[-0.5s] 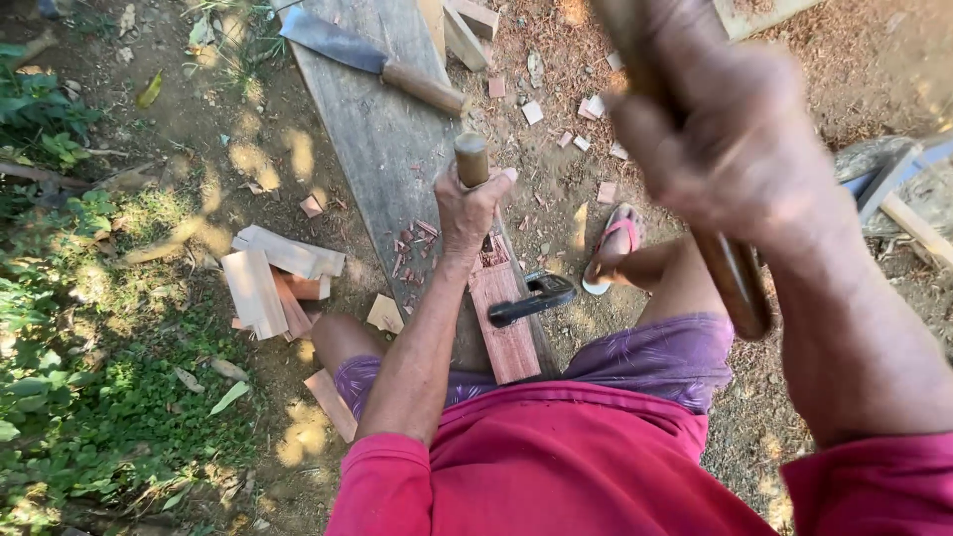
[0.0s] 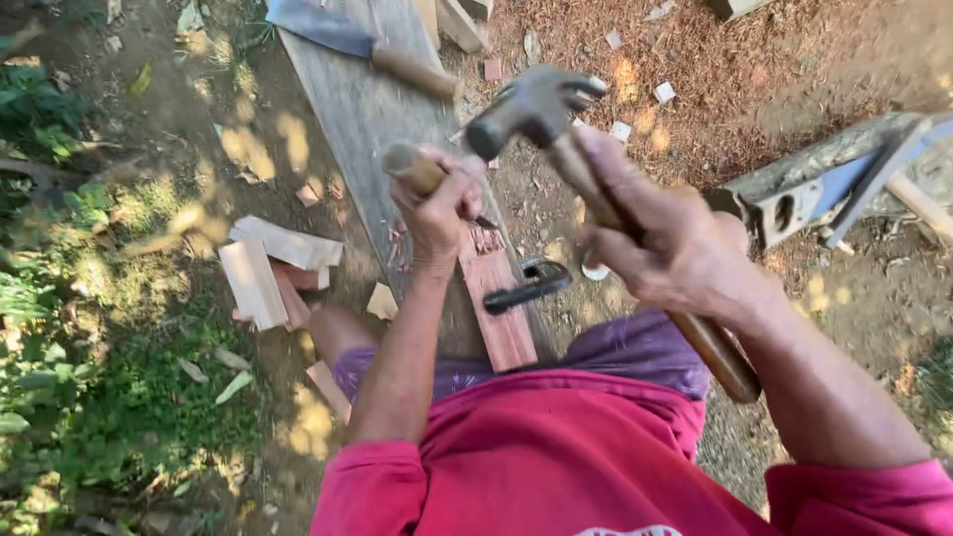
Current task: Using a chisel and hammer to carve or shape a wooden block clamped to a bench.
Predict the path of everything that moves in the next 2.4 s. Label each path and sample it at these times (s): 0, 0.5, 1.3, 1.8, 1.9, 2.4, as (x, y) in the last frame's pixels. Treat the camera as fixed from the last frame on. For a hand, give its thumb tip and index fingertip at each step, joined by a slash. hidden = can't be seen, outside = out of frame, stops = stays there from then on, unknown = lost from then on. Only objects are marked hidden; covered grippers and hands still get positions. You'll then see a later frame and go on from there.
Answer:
claw hammer with wooden handle: (584, 176) (627, 245) (626, 254) (522, 284) (572, 324) (617, 287)
chisel with wooden handle: (426, 179) (449, 173) (473, 224) (486, 264) (488, 273) (460, 141)
left hand: (470, 188)/(473, 193) (495, 169)/(485, 179) (509, 216)/(494, 217) (514, 272)/(505, 256) (515, 279)/(510, 252) (495, 138)/(484, 150)
right hand: (591, 252)/(586, 149) (628, 308)/(659, 207) (628, 330)/(683, 237) (580, 336)/(558, 279) (586, 348)/(578, 293) (630, 336)/(645, 272)

